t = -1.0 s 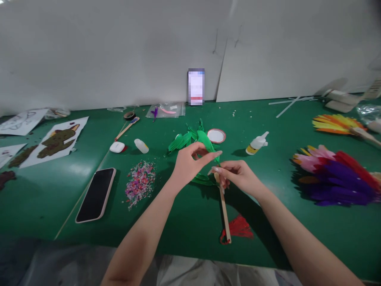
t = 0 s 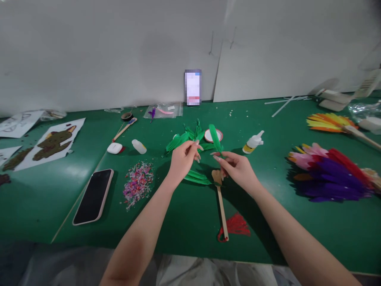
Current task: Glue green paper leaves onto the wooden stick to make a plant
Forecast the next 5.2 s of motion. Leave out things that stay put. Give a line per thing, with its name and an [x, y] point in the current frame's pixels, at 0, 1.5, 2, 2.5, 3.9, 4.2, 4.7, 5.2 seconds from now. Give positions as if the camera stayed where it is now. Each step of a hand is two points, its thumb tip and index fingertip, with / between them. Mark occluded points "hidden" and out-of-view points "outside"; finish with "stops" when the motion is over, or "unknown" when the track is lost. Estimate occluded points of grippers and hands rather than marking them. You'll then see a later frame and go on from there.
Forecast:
green feather leaf: [215, 140] [238, 148] stops
green feather leaf: hidden [194, 144] [193, 134] [229, 153] [225, 156] [228, 154] [226, 161] [236, 162]
green feather leaf: hidden [203, 145] [203, 145] [203, 145] [202, 133] [198, 137] [235, 155] [243, 160]
left hand: [200, 143]/[203, 150] [193, 152]/[188, 153] [188, 142]/[187, 145] [208, 151]/[211, 154] [192, 141]/[191, 153] [193, 143]/[187, 140] [211, 150]/[211, 159] [216, 154]/[217, 162]
right hand: [216, 158]/[213, 159] [221, 156]/[229, 166] [221, 155]/[228, 165] [222, 153]/[223, 170] [226, 151]/[217, 167] [229, 148]/[222, 164] [228, 150]/[220, 158] [222, 154]/[221, 161]

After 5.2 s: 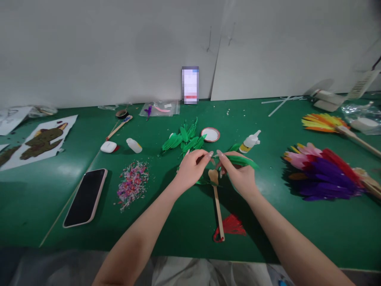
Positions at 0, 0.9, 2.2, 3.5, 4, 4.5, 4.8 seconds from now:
green feather leaf: [232, 162] [234, 159] [221, 167] hidden hidden hidden hidden
green feather leaf: [239, 160] [238, 157] [218, 164] [213, 162] stops
left hand: [212, 154]/[213, 162] [214, 157]/[213, 164] [209, 154]/[202, 164] [211, 156]/[205, 165] stops

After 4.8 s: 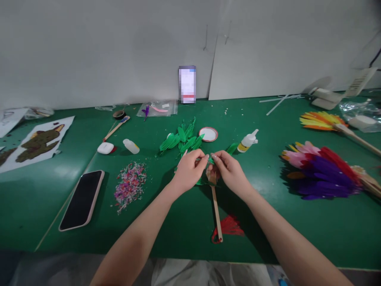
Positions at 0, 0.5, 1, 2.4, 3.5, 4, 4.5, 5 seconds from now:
left hand: [209, 157]/[204, 166] [209, 156]/[205, 167] [204, 154]/[200, 166] [201, 149]/[198, 154] [200, 147]/[199, 153] [203, 150]/[203, 153] [206, 153]/[203, 152] [203, 151]/[203, 153]
right hand: [212, 156]/[211, 162] [218, 151]/[217, 157] [227, 145]/[227, 158] [210, 158]/[212, 168] [214, 154]/[209, 166] [212, 156]/[214, 166] [212, 157]/[215, 163] [212, 156]/[216, 163]

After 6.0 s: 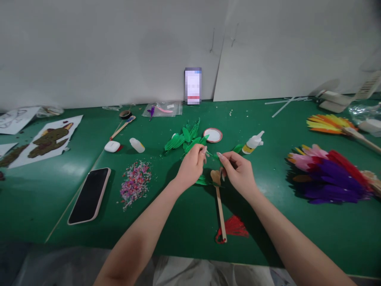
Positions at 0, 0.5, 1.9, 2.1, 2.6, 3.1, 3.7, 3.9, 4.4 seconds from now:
left hand: [206, 150]/[206, 155] [213, 154]/[207, 154] [213, 154]/[207, 155] [212, 154]/[208, 155] [210, 152]/[207, 156] [208, 152]/[208, 155] [212, 154]/[208, 156] stops

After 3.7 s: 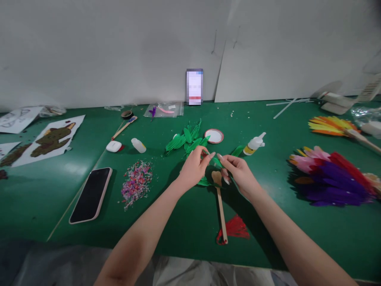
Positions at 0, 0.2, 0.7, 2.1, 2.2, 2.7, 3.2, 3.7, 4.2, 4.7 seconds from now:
left hand: [213, 155]/[209, 156] [211, 152]/[209, 156] [213, 155]/[209, 156] [209, 151]/[209, 157] [207, 150]/[208, 159] [213, 155]/[210, 158] [214, 154]/[209, 157] [211, 152]/[210, 157] [216, 157]/[211, 157] [211, 153]/[210, 158]

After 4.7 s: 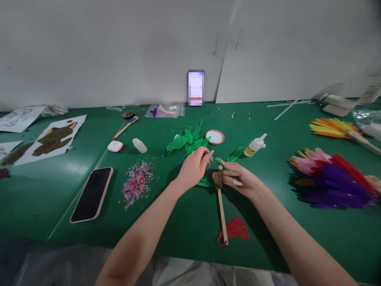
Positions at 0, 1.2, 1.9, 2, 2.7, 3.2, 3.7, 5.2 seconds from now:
right hand: [222, 163]/[220, 170] [222, 162]/[223, 170] [222, 163]/[222, 170] [222, 162]/[222, 170] [219, 158]/[224, 167] [220, 158]/[223, 167] [222, 161]/[220, 160] [222, 163]/[216, 160]

